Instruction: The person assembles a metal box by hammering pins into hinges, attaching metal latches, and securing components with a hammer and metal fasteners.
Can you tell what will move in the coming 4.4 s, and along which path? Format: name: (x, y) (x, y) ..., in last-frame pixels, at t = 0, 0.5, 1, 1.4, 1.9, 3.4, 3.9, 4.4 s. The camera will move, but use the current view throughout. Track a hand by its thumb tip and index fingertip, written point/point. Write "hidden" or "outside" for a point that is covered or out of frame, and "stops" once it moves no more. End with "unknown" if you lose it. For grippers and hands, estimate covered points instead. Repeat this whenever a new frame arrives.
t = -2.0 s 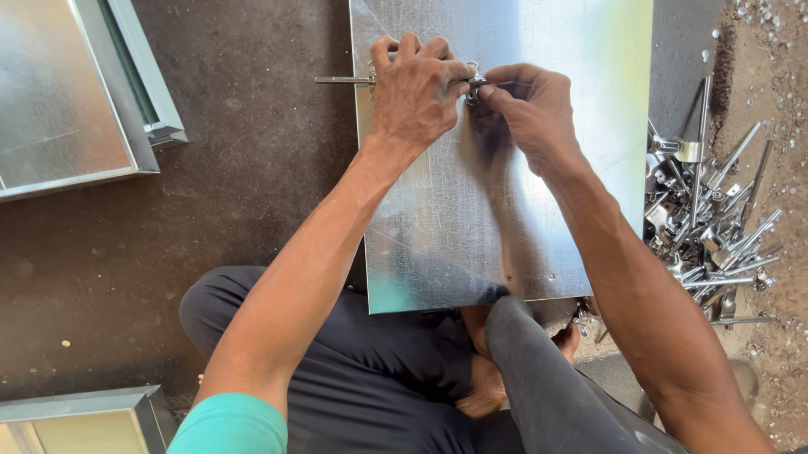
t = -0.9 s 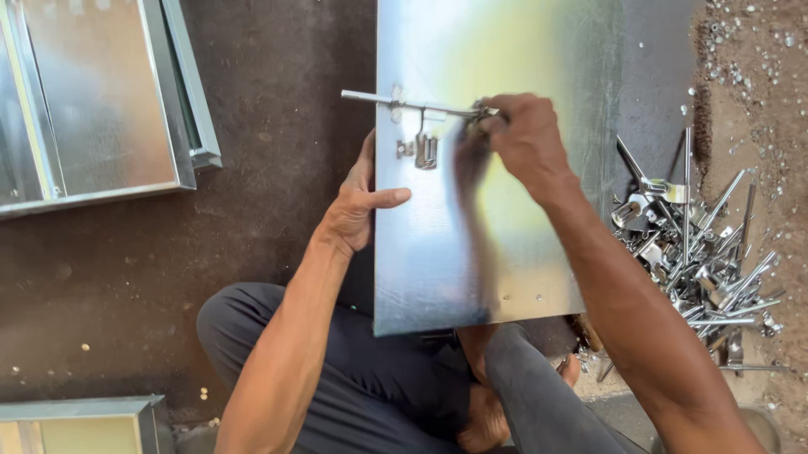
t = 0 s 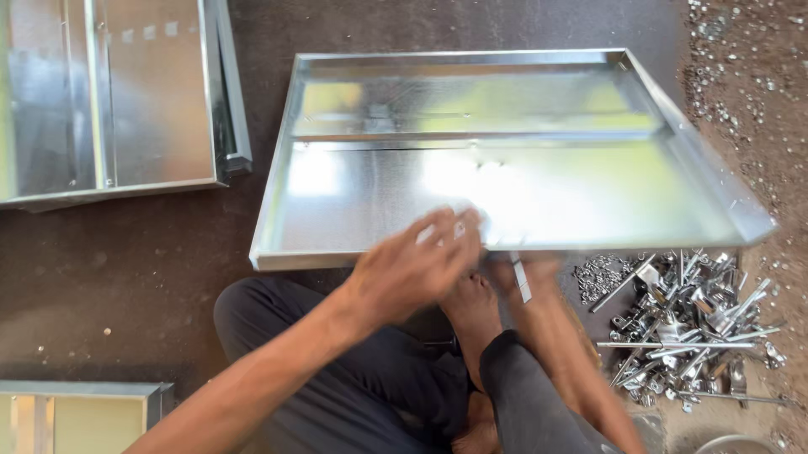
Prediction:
sheet metal lid with center rib: (486, 158) (492, 154) (467, 84) (467, 73) hidden hidden hidden (442, 134)
ball-peen hammer with wooden handle: (575, 331) (575, 331) (575, 331) (575, 331) (549, 281) (503, 199) (526, 196) (561, 189)
steel sliding bolt latch: (520, 275) (524, 272) (478, 190) (475, 173) hidden hidden hidden hidden
left hand: (450, 257)/(466, 239) (467, 223)/(464, 220) (421, 123)/(448, 113) (418, 107)/(444, 100) unknown
right hand: (527, 219)/(501, 205) (540, 204)/(509, 193) (430, 249)/(471, 194) (465, 150)/(478, 135) (551, 297)/(566, 283) (516, 243)/(520, 261) (525, 252)/(526, 268) (542, 249)/(556, 233)

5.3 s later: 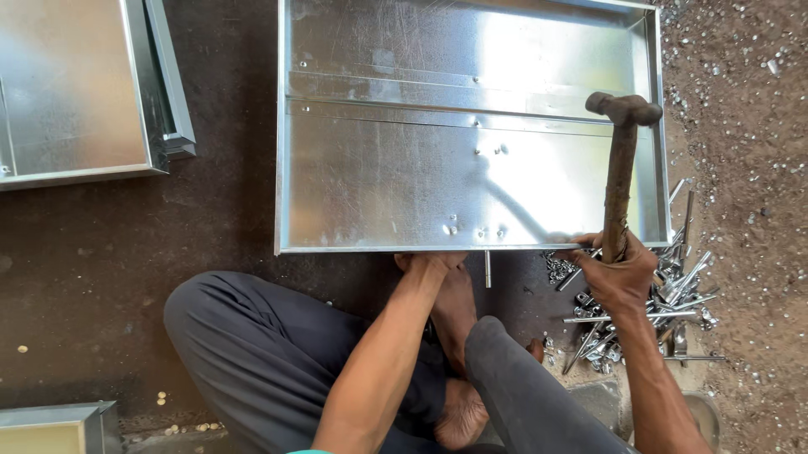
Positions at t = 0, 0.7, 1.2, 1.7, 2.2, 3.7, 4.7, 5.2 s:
sheet metal lid with center rib: (470, 124) (488, 103) (574, 14) (566, 7) (572, 14) (522, 113) (521, 118) (519, 104)
ball-peen hammer with wooden handle: (619, 183) (609, 270) (554, 239) (554, 239) (554, 239) (554, 239) (554, 239) (561, 288)
rectangular iron block: hidden hidden (510, 116) (534, 118) (598, 138) stops
steel sliding bolt latch: (487, 269) (490, 246) outside outside (621, 3) hidden hidden hidden
left hand: (476, 228)/(463, 210) (457, 207)/(497, 175) (578, 41)/(629, 17) (570, 20)/outside (562, 25)/(589, 1) (489, 254)/(534, 188) (473, 238)/(529, 187) (463, 211)/(523, 173)
right hand: (574, 241)/(590, 240) (600, 309)/(591, 316) (549, 250)/(550, 234) (512, 154)/(513, 143) (585, 43)/(579, 34) (547, 200)/(517, 176) (542, 205)/(514, 189) (574, 315)/(570, 309)

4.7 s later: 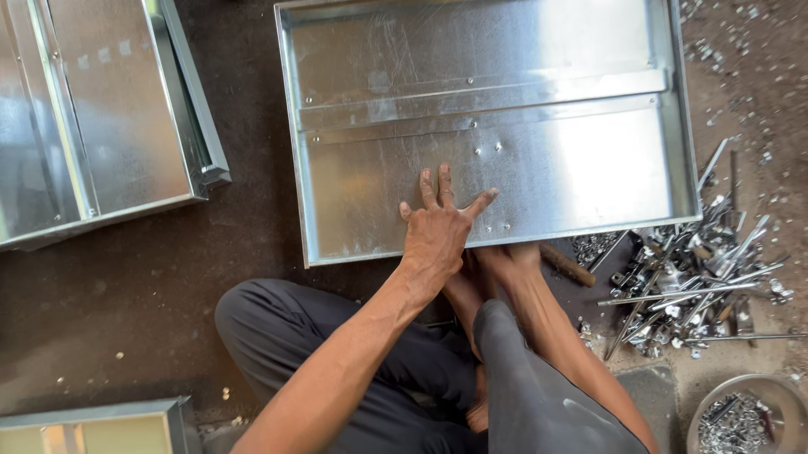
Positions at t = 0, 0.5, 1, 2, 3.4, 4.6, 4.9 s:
sheet metal lid with center rib: (486, 120) (473, 107) (464, 114) (467, 113) outside (168, 410) (159, 403)
ball-peen hammer with wooden handle: (562, 262) (536, 280) (518, 186) (736, 288) (609, 226) stops
left hand: (449, 242)/(497, 188) (435, 218)/(488, 174) (430, 215)/(480, 171) (431, 218)/(480, 170) outside outside outside
right hand: (524, 204)/(496, 190) (566, 315)/(567, 309) (536, 249)/(527, 259) (515, 246)/(519, 256) unknown

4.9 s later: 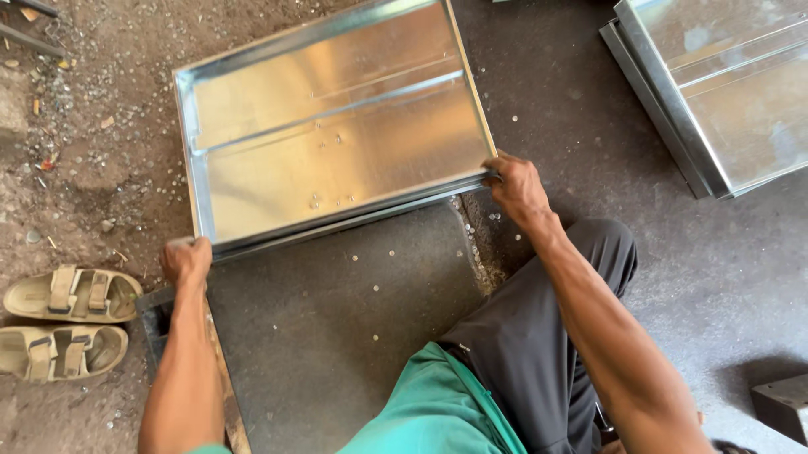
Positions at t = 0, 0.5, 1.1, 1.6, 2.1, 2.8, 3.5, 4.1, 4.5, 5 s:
sheet metal lid with center rib: (335, 120) (305, 116) (379, 119) stops
scratched sheet metal lid: hidden hidden hidden (746, 429) outside (717, 396) (732, 391) (721, 409) stops
rectangular iron block: (783, 410) (783, 410) (783, 410) (711, 407) (646, 404) hidden hidden hidden hidden hidden
left hand: (199, 240)/(200, 243) (229, 226)/(237, 228) (714, 292)/(701, 276) (697, 390)/(697, 390) outside (649, 356)/(650, 351) (636, 392)/(632, 386) outside outside outside
right hand: (486, 182)/(481, 163) (588, 136)/(614, 108) (693, 360)/(709, 341) outside (733, 436)/(757, 451) outside outside outside outside outside

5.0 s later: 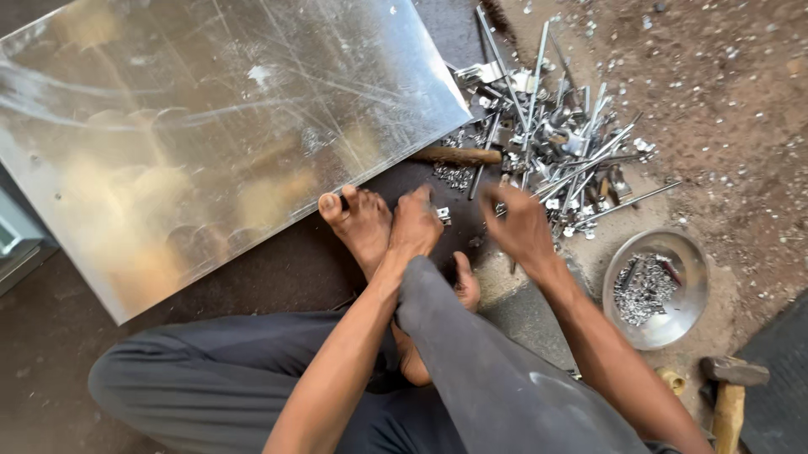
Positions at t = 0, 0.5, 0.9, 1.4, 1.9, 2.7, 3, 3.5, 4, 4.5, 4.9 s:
ball-peen hammer with wooden handle: (452, 155) (450, 175) (488, 234) (482, 273) (480, 261) stops
steel bolt rod with hasp: hidden hidden hidden hidden hidden hidden hidden (334, 117) (327, 131) (332, 223) (311, 259)
small steel guide bracket: hidden hidden hidden hidden hidden (260, 171) (213, 188) (247, 174) (265, 181) (342, 245) (333, 281)
small steel guide bracket: hidden hidden hidden hidden hidden hidden (116, 167) (116, 167) (116, 167) (180, 131) (181, 174)
small steel latch catch: hidden hidden hidden hidden hidden hidden (203, 143) (203, 143) (203, 143) (203, 143) (204, 165)
left hand: (433, 209)/(435, 197) (424, 212)/(427, 212) (418, 206)/(421, 205) (445, 213)/(446, 201) (485, 244)/(485, 242) (263, 171)/(246, 150) (206, 192)/(204, 176) (241, 182)/(236, 171) (263, 183)/(255, 175) (251, 136)/(257, 127) (248, 179)/(245, 157)
right hand: (482, 212)/(479, 199) (473, 193)/(486, 184) (506, 270)/(497, 254) (510, 301)/(511, 280) (501, 208)/(510, 196) (467, 98)/(453, 75) (295, 213)/(320, 215) (345, 144)/(338, 151) (346, 155)/(339, 157) (353, 209)/(356, 228) (330, 243)/(337, 259)

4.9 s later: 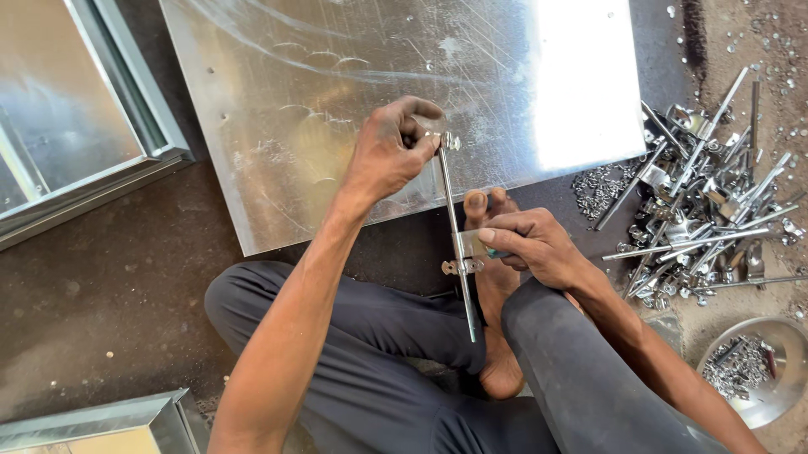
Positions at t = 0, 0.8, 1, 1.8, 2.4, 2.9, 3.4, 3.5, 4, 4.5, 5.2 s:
steel bolt rod with hasp: (460, 242) (498, 147) (470, 136) (440, 170) (436, 165) (434, 167) (438, 168) (438, 168) (444, 162) (444, 162) (437, 167)
small steel guide bracket: (461, 266) (464, 156) (437, 144) (439, 193) stops
small steel guide bracket: (444, 141) (498, 124) (472, 116) (427, 158) (427, 152) (431, 153) (438, 139) (435, 119) (431, 103) (431, 103) (425, 108)
small steel latch catch: (428, 126) (395, 151) (452, 178) (475, 168) (473, 166) hidden hidden hidden (476, 164) stops
left hand: (432, 141)/(434, 117) (389, 137)/(385, 139) (435, 177)/(424, 158) (428, 207)/(425, 187) (426, 201)/(423, 185) (435, 147)/(411, 135) (438, 133)/(412, 115) (434, 118)/(407, 97) (403, 118)/(384, 105) (391, 125)/(375, 102) (434, 192)/(414, 77)
right hand: (488, 235)/(485, 252) (527, 180)/(506, 165) (492, 171)/(474, 151) (464, 186)/(456, 164) (476, 178)/(453, 155) (485, 175)/(454, 156) (475, 177)/(454, 153) (478, 173)/(454, 152) (569, 211)/(594, 180) (566, 192)/(567, 166) (572, 224)/(577, 193)

